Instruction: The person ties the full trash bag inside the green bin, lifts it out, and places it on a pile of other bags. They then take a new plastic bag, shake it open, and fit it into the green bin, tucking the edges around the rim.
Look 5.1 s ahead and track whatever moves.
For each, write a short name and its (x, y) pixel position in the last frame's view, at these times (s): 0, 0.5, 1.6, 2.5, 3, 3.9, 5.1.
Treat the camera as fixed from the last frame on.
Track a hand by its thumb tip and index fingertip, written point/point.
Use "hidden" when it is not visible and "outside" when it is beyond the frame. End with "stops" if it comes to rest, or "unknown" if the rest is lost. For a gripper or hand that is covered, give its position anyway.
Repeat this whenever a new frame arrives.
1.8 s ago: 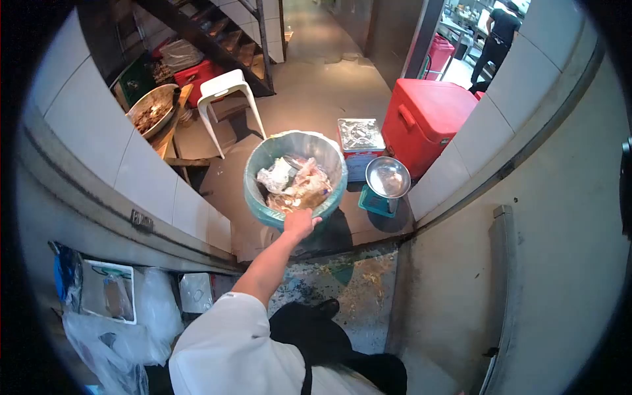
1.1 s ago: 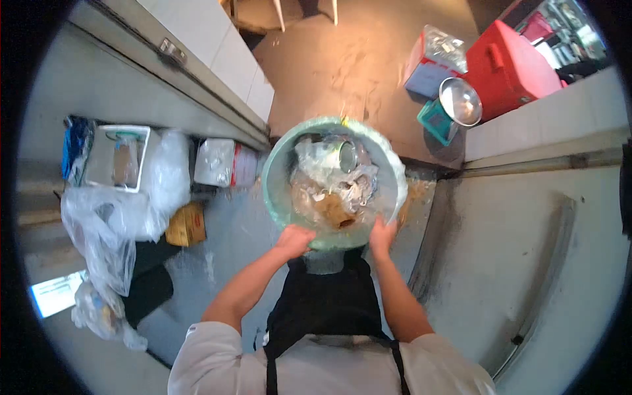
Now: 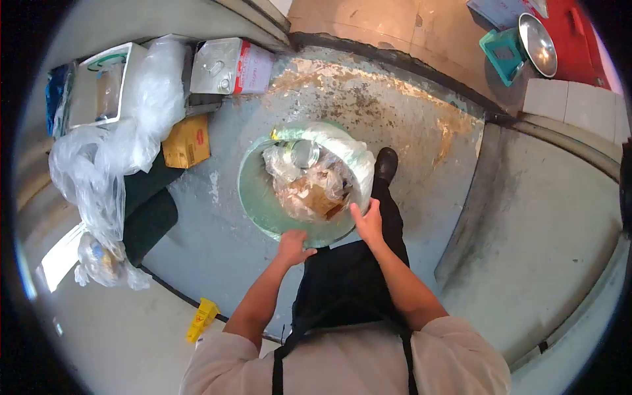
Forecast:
green plastic bin: (305, 184) (290, 180) stops
full clear trash bag: (310, 181) (315, 185) (325, 190) (319, 188) (320, 188) (318, 190) (308, 196)
left hand: (314, 253)/(306, 237) (273, 139)/(270, 125) (365, 140)/(365, 133) (341, 159)/(344, 144) (345, 155)/(345, 154) (345, 167)/(341, 165) (352, 166)/(352, 161)
right hand: (359, 206)/(367, 201) (373, 155)/(367, 160) (357, 157)/(348, 163) (362, 162)/(361, 161) (345, 168)/(340, 168) stops

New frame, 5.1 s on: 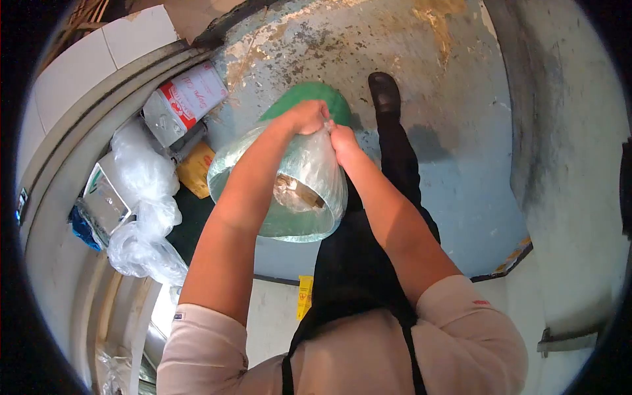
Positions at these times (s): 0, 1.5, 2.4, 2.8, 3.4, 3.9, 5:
full clear trash bag: (293, 181) (293, 180) (271, 177) (248, 177) (266, 187) (267, 185) (265, 192)
left hand: (323, 125)/(324, 117) (322, 120)/(322, 106) (284, 113)/(273, 114) (186, 132)/(194, 127) (261, 109)/(259, 104) (275, 117)/(277, 109) (271, 116)/(274, 110)
right hand: (328, 122)/(322, 130) (329, 128)/(325, 131) (295, 114)/(292, 126) (314, 201)/(318, 204) (270, 110)/(273, 121) (306, 88)/(301, 94) (286, 103)/(287, 102)

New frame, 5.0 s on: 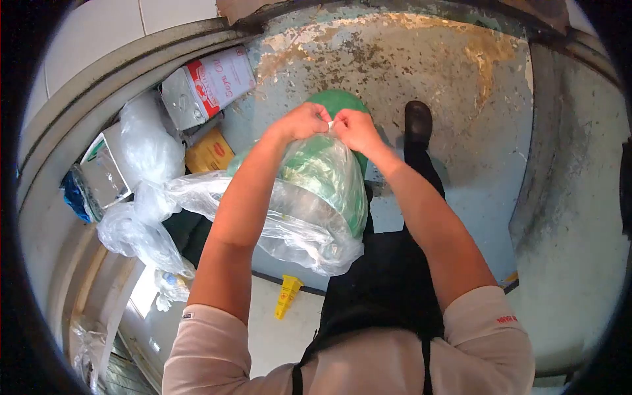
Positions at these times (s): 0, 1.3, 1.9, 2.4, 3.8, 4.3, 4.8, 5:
full clear trash bag: (301, 207) (272, 219) (297, 200) (266, 237) (235, 262) (265, 238) (270, 209) (243, 229)
left hand: (323, 131)/(325, 124) (151, 162)/(166, 159) (260, 218)/(274, 210) (249, 241)/(258, 235) (257, 231)/(253, 215) (278, 210)/(279, 196) (300, 240)/(303, 221) (302, 245)/(303, 227)
right hand: (341, 120)/(341, 119) (346, 269)/(342, 259) (338, 264)/(355, 244) (279, 280)/(283, 275) (218, 308)/(189, 293) (270, 293)/(270, 290) (253, 271)/(260, 256) (241, 278)/(232, 268)

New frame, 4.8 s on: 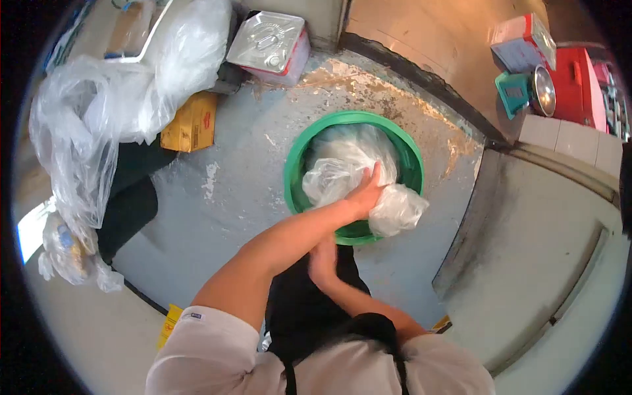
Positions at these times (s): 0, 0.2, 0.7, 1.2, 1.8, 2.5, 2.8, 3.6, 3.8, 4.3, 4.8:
full clear trash bag: (355, 173) (346, 173) (350, 180) (366, 173) (375, 177) (381, 179) (363, 171) (351, 169) (358, 170) stops
left hand: (381, 207)/(394, 189) (383, 212)/(391, 194) (372, 229)/(380, 213) (339, 157)/(339, 154) (364, 189)/(361, 170) (371, 191)/(360, 189) (363, 197)/(353, 195) (330, 206)/(327, 198) (340, 200)/(335, 197) (351, 186)/(352, 175) (354, 175)/(346, 170)
right hand: (313, 233)/(321, 219) (356, 215)/(379, 189) (353, 149)/(348, 150) (399, 215)/(392, 212) (425, 195)/(419, 193) (413, 220)/(405, 220) (332, 193)/(327, 189) (318, 200)/(317, 197) (363, 212)/(367, 202) (362, 195)/(366, 182) (363, 175)/(363, 175)

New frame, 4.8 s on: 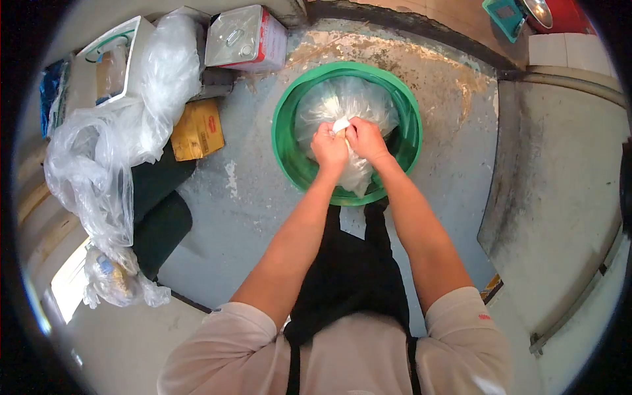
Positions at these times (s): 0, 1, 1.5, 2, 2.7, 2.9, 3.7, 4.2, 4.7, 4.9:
full clear trash bag: (347, 118) (350, 123) (348, 122) (352, 121) (355, 125) (352, 128) (369, 139) (401, 257) outside (145, 337)
left hand: (341, 129)/(333, 127) (353, 151)/(348, 136) (350, 144)/(351, 148) (342, 142)/(366, 150) (357, 147)/(349, 147) (335, 168)/(330, 159) (336, 182)/(317, 179) (252, 294)/(246, 288) (300, 308)/(299, 304) (274, 315)/(275, 310)
right hand: (350, 127)/(351, 127) (350, 164)/(360, 159) (306, 246)/(308, 249) (355, 150)/(353, 147) (374, 169)/(369, 163) (366, 171)/(360, 149) (468, 247)/(446, 194) unknown

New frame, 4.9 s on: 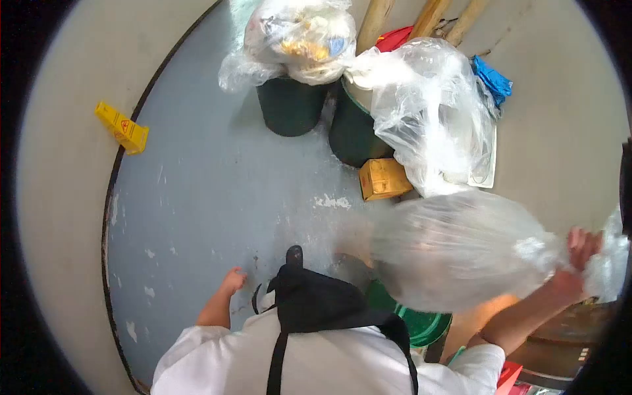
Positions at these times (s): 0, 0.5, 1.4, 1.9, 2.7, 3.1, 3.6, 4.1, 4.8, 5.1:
full clear trash bag: (462, 251) (323, 138) (322, 154) stops
empty clear plastic bag: (439, 109) (439, 109) (439, 109) (439, 109) (439, 109) (443, 119) (467, 136) (476, 194) (495, 268) (490, 267)
left hand: (244, 273)/(244, 270) (236, 253)/(231, 251) (257, 157)/(255, 153) (315, 196)/(317, 191) (436, 149)/(431, 137) (437, 117)/(432, 103) (453, 177)/(448, 172) (482, 154)/(484, 166) (479, 268)/(488, 271) (438, 240)/(458, 217)
right hand: (592, 257)/(596, 243) (365, 88)/(360, 87) (404, 231)/(403, 232) (259, 332)/(259, 331) (386, 346)/(383, 345) (403, 316)/(399, 318) (483, 170)/(481, 169) (455, 296)/(456, 295) (495, 308)/(511, 310) (469, 328)/(481, 335)

